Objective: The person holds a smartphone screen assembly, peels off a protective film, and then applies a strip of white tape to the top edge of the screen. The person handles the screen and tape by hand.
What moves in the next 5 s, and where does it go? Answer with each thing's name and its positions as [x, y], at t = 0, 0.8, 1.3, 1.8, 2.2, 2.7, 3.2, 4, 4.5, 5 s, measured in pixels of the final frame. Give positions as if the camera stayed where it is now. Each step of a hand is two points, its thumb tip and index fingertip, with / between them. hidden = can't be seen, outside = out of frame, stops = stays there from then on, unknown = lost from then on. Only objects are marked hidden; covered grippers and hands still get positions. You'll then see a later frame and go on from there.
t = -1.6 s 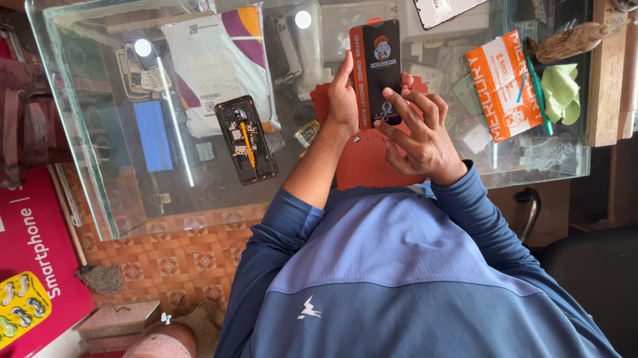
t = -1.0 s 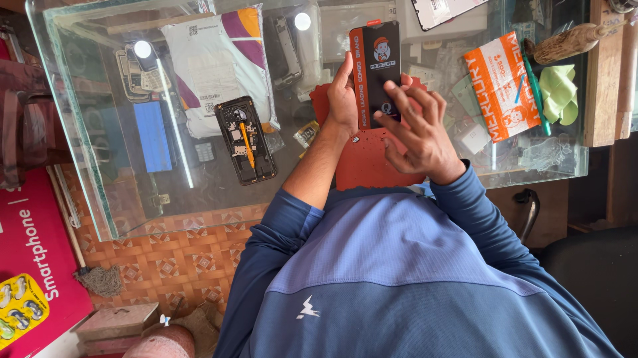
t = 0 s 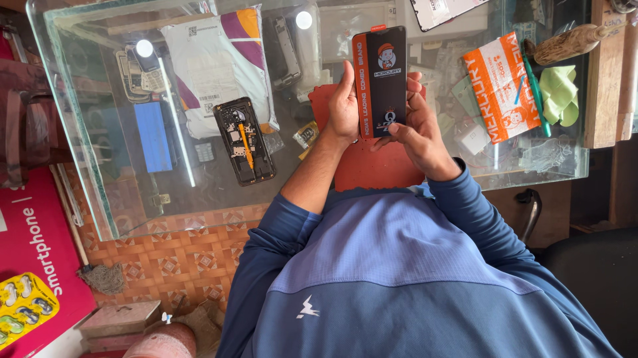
left hand: [343, 63]/[405, 63] [329, 78]/[393, 57] [329, 79]/[394, 60] [329, 80]/[394, 61] [329, 77]/[389, 60] [330, 78]/[393, 68] [330, 78]/[394, 64] stops
right hand: [392, 126]/[389, 92] [389, 132]/[396, 84] [383, 133]/[394, 87] [391, 129]/[397, 89] [417, 121]/[390, 90] [408, 124]/[391, 93] [395, 131]/[391, 94] [378, 129]/[395, 95] stops

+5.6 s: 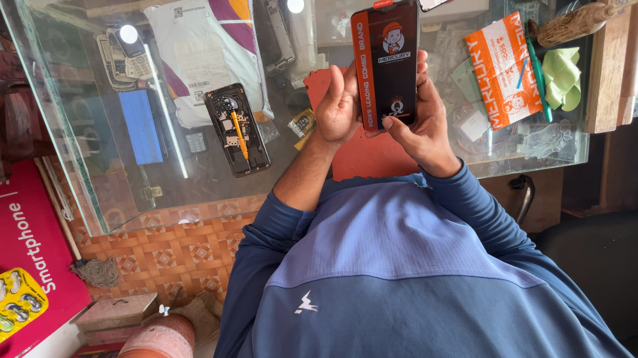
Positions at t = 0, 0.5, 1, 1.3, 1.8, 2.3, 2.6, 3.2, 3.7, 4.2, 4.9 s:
black smartphone screen assembly with orange-printed film: [386, 68] [385, 68] [384, 67] [385, 67] [384, 67] [390, 67] [397, 63] [400, 59] [400, 58] [403, 56] [401, 62]
left hand: [327, 69]/[393, 48] [323, 68]/[393, 52] [323, 68]/[392, 53] [325, 66]/[394, 54] [325, 66]/[394, 52] [341, 70]/[396, 44] [386, 83]/[383, 40] [378, 93]/[379, 37] [376, 97]/[379, 35] [377, 104]/[380, 31] [382, 90]/[379, 39]
right hand: [386, 117]/[396, 82] [397, 126]/[393, 85] [404, 130]/[394, 86] [406, 108]/[395, 80] [401, 127]/[394, 85] [399, 104]/[397, 74] [401, 90]/[402, 61] [412, 81]/[405, 60] [411, 89]/[404, 62] [411, 95]/[405, 62] [405, 89]/[406, 61]

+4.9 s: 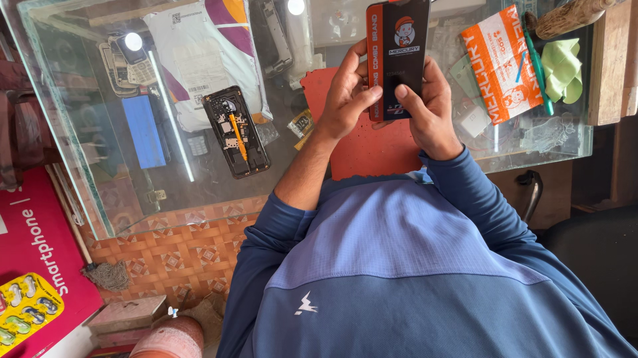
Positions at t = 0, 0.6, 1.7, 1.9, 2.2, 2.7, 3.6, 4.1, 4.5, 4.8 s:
left hand: [378, 89]/[373, 38] [382, 90]/[374, 35] [377, 101]/[372, 33] [378, 97]/[372, 33] [380, 96]/[374, 34] [373, 105]/[375, 33] stops
right hand: [401, 87]/[400, 59] [399, 82]/[401, 61] [413, 104]/[402, 62] [411, 102]/[401, 58] [410, 104]/[400, 61] [397, 97]/[401, 60] [412, 99]/[400, 62] [395, 104]/[402, 61] [412, 112]/[399, 62] [413, 108]/[401, 59]

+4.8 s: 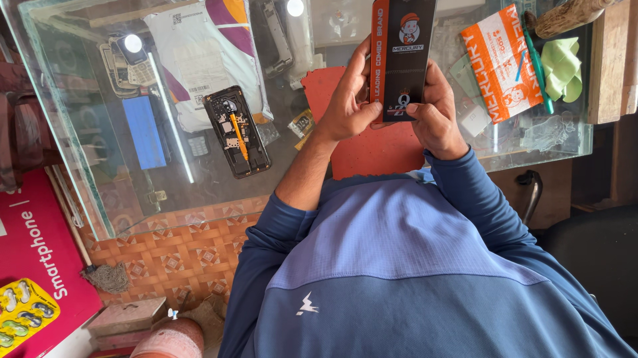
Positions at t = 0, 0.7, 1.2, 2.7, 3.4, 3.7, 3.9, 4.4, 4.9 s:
left hand: [375, 105]/[374, 34] [373, 108]/[373, 34] [383, 91]/[377, 37] [379, 87]/[377, 38] [382, 99]/[376, 38] [381, 100]/[377, 38] [377, 104]/[377, 38] stops
right hand: [414, 107]/[402, 58] [410, 105]/[403, 60] [407, 86]/[405, 60] [406, 101]/[400, 64] [415, 84]/[404, 61] [400, 87]/[403, 65] [412, 94]/[402, 66] [399, 95]/[401, 67] [397, 104]/[399, 64]

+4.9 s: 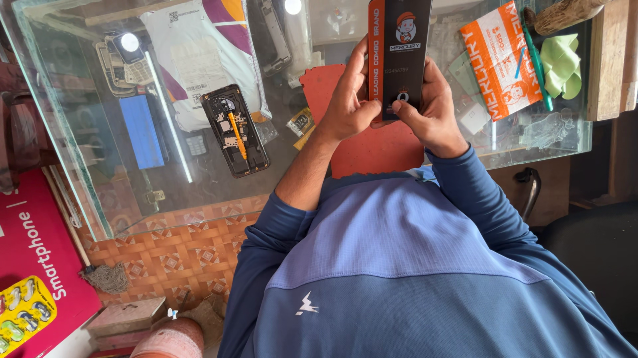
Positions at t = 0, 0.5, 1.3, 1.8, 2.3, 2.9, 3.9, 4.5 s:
left hand: [374, 103]/[373, 30] [377, 88]/[374, 35] [382, 92]/[377, 36] [382, 96]/[375, 36] [378, 96]/[376, 37] [378, 106]/[378, 37] [380, 103]/[376, 36] [380, 98]/[376, 37]
right hand: [397, 103]/[399, 62] [406, 102]/[399, 65] [399, 87]/[402, 61] [411, 93]/[401, 60] [407, 90]/[401, 57] [417, 86]/[405, 64] [418, 97]/[402, 61] [416, 99]/[401, 62]

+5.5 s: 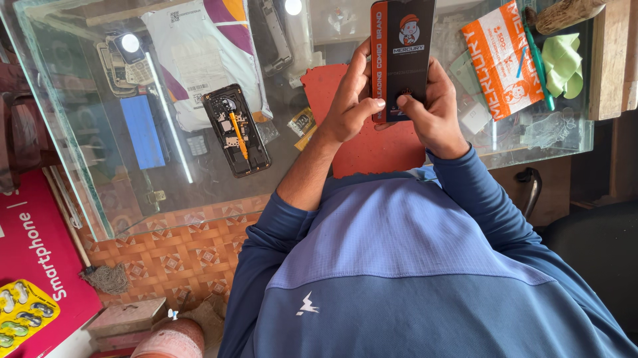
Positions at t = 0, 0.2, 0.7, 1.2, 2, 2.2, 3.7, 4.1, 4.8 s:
left hand: [378, 104]/[376, 35] [377, 106]/[374, 34] [376, 111]/[375, 34] [375, 108]/[374, 33] [381, 89]/[375, 35] [381, 84]/[377, 36] [382, 103]/[378, 37] [375, 114]/[377, 38] [380, 111]/[377, 36]
right hand: [402, 95]/[403, 59] [412, 102]/[403, 60] [402, 101]/[403, 66] [400, 104]/[402, 63] [416, 118]/[400, 61] [419, 121]/[399, 63] [409, 98]/[407, 60] [414, 102]/[405, 64] [413, 117]/[405, 62]

